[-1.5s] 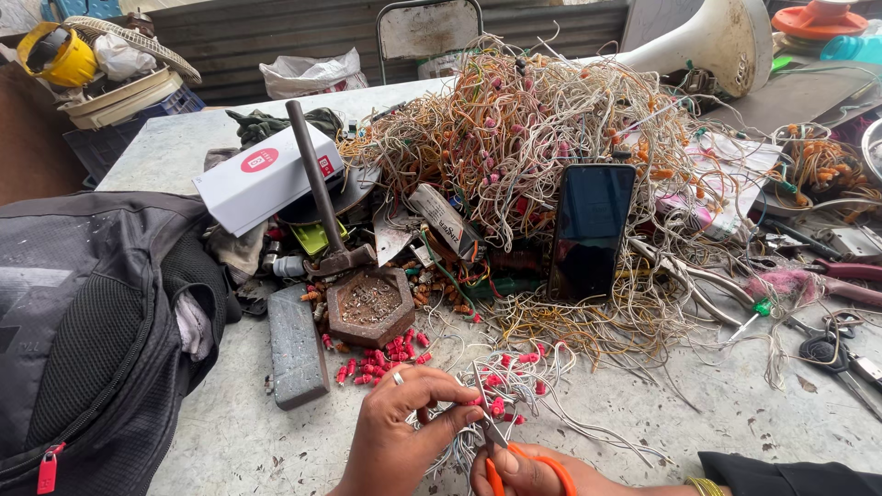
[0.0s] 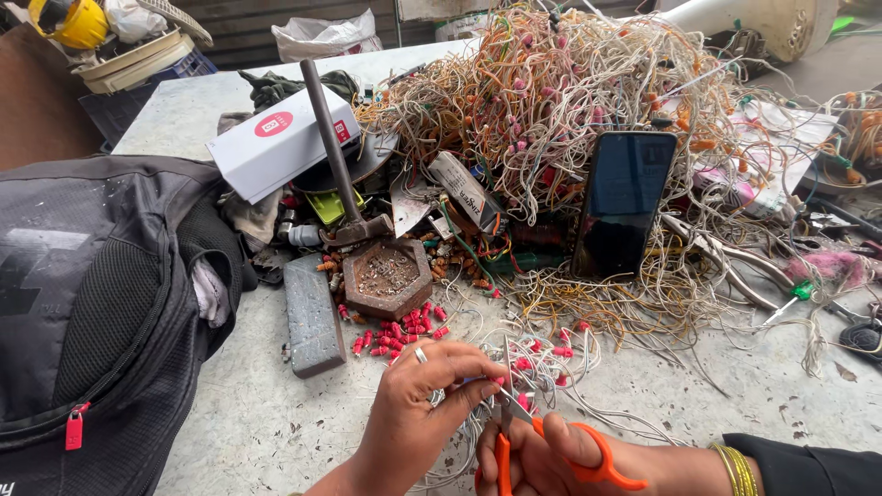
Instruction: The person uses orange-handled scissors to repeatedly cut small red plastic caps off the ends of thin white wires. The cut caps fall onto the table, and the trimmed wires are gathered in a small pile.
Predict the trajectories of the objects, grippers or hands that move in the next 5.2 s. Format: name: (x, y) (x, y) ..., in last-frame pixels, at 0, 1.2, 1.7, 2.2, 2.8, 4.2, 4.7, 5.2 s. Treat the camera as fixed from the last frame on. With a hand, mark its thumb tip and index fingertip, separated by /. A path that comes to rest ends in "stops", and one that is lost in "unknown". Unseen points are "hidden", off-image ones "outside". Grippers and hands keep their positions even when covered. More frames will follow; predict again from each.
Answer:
orange-handled scissors: (515, 416) (517, 442) hidden hidden (514, 418) (519, 435) (508, 463) (498, 488)
bundle of white wires with red caps: (526, 375) (492, 386) (526, 374) (508, 376) (515, 371) (519, 378) (497, 380) (515, 362)
left hand: (492, 388)/(497, 373) (437, 349)/(440, 336) (501, 429)/(519, 404) (465, 366)/(469, 354) (471, 378)/(473, 364) (482, 401)/(484, 387) (458, 378)/(461, 351) (492, 405)/(483, 368)
right hand: (559, 414)/(492, 473) outside/(538, 492) outside unknown

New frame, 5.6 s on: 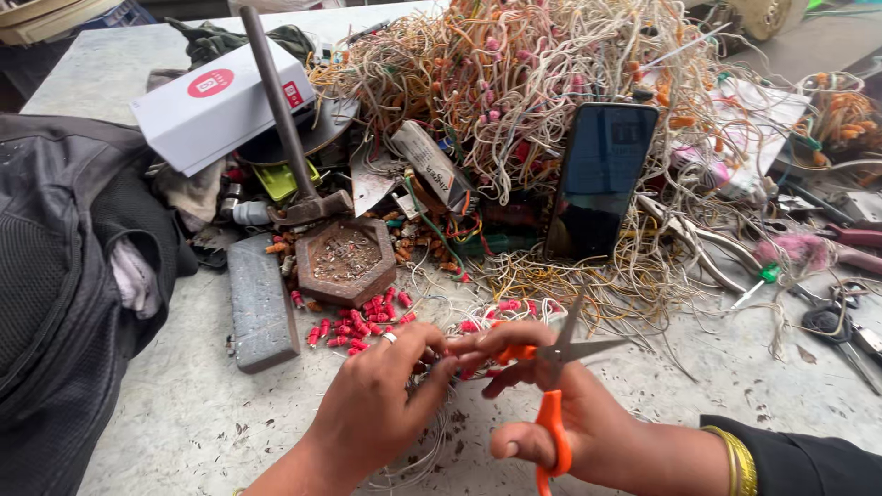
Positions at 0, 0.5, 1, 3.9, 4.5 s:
orange-handled scissors: (554, 362) (567, 350) (491, 434) (491, 467) (528, 395)
bundle of white wires with red caps: (489, 344) (468, 387) (463, 374) (465, 372) (459, 377)
left hand: (448, 364)/(435, 349) (425, 350)/(420, 350) (430, 351)/(428, 343) (468, 380)/(426, 356) (452, 375)/(446, 361)
right hand: (507, 451)/(486, 342) (514, 429)/(505, 330) (496, 473)/(492, 484) outside (479, 473)/(470, 355)

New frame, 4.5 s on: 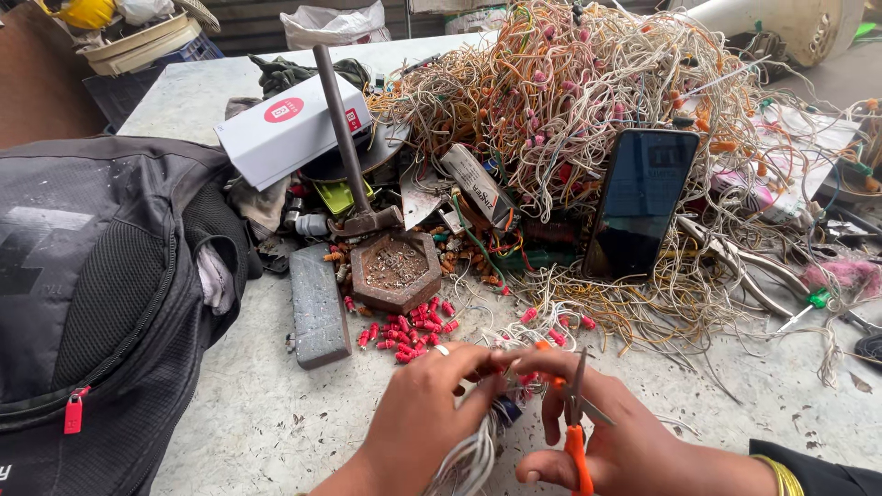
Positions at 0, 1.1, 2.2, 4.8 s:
orange-handled scissors: (573, 406) (526, 428) (533, 424) hidden
bundle of white wires with red caps: (504, 386) (514, 374) (524, 375) (505, 375)
left hand: (499, 382)/(492, 370) (490, 382)/(489, 366) (504, 392)/(504, 379) (504, 375)/(507, 360)
right hand: (525, 478)/(515, 365) (543, 473)/(511, 478) (555, 484)/(524, 478) unknown

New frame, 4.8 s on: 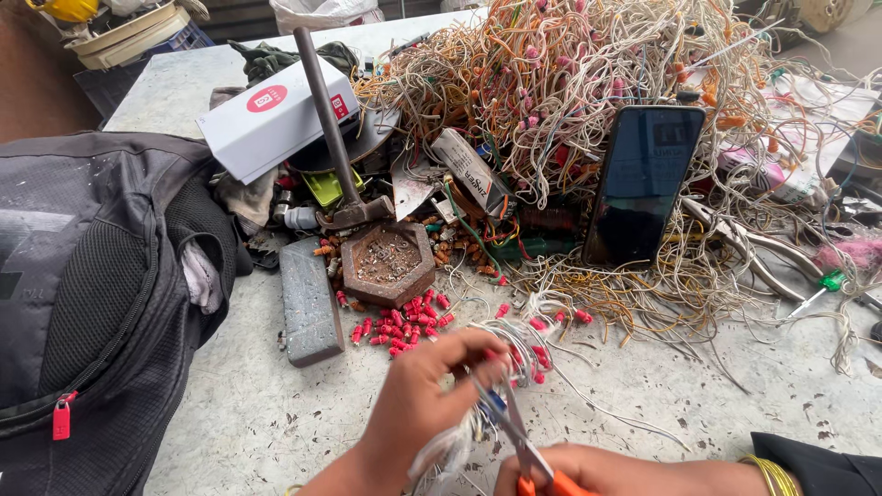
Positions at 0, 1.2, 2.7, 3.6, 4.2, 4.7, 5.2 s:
orange-handled scissors: hidden (530, 425) hidden (523, 470) (611, 354) (533, 431) (534, 432)
bundle of white wires with red caps: (502, 372) (523, 381) (520, 400) (493, 390) (503, 411) stops
left hand: (500, 372)/(504, 356) (500, 398)/(499, 381) (513, 415)/(494, 354) (473, 405)/(485, 337) (480, 362)/(474, 334) (470, 347)/(479, 340) (468, 359)/(476, 336)

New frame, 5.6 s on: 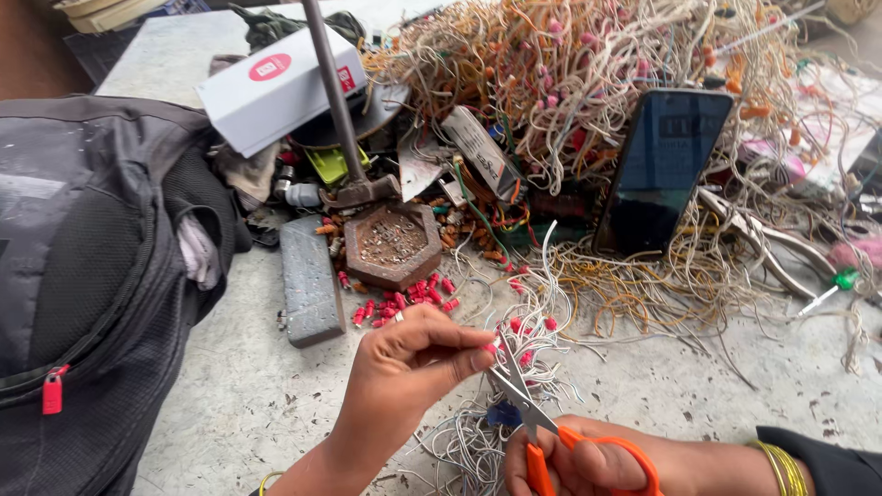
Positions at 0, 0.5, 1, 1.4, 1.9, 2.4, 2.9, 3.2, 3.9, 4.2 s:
orange-handled scissors: (536, 420) (540, 425) (544, 434) (542, 427) (545, 415) (503, 476) (533, 466) (552, 459) (605, 441) (561, 390)
bundle of white wires with red caps: (510, 393) (539, 393) (542, 394) (545, 389) (526, 391) (526, 391) (521, 401) (515, 402) (545, 417) (538, 370)
left hand: (487, 365)/(490, 346) (517, 403)/(521, 385) (511, 395)/(514, 382) (517, 405)/(523, 399) (499, 378)/(503, 366) (500, 356)/(512, 318) (504, 350)/(516, 346) (510, 378)/(518, 353) (518, 395)/(523, 379) (506, 351)/(512, 345)
right hand: (598, 448)/outside (571, 458)/outside (570, 458)/outside (600, 461)/(514, 491) (545, 469)/(550, 472) outside outside outside/(522, 493) outside/(588, 491) (572, 442)/(547, 456)

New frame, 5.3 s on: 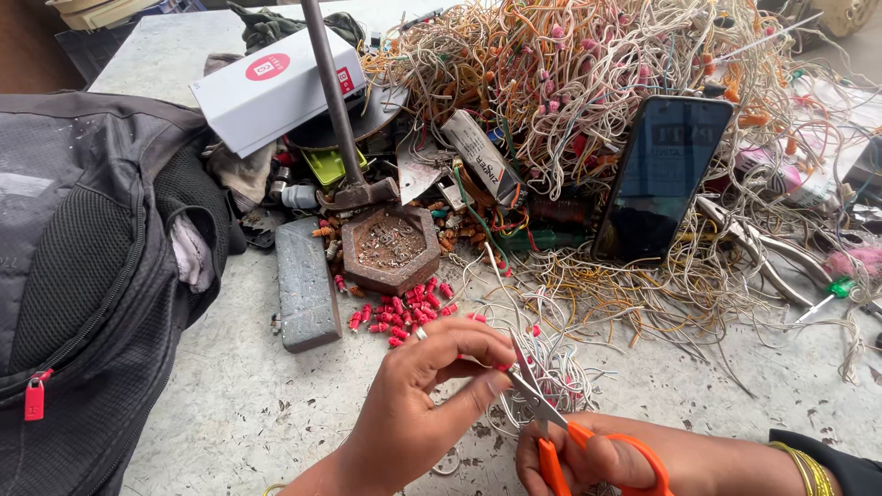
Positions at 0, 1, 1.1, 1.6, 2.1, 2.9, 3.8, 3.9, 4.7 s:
orange-handled scissors: (549, 417) (543, 427) (545, 424) (541, 426) (545, 416) (543, 407) (537, 433) (542, 431) (542, 420)
bundle of white wires with red caps: (549, 383) (552, 383) (556, 383) (554, 383) (543, 375) (549, 370) (549, 379) (555, 379) (555, 365)
left hand: (501, 382)/(506, 361) (507, 406)/(512, 389) (510, 408)/(515, 391) (511, 408)/(512, 390) (481, 367)/(487, 360) (473, 327)/(465, 313) (480, 357)/(485, 349) (484, 361)/(490, 353) (504, 384)/(490, 366)
right hand: (606, 448)/outside (543, 467)/(525, 479) (538, 433)/(521, 476) (553, 480)/(526, 480) (529, 473)/(548, 469) (547, 459)/(522, 467) outside/(526, 487) (577, 482)/(524, 485) (540, 487)/(534, 472)

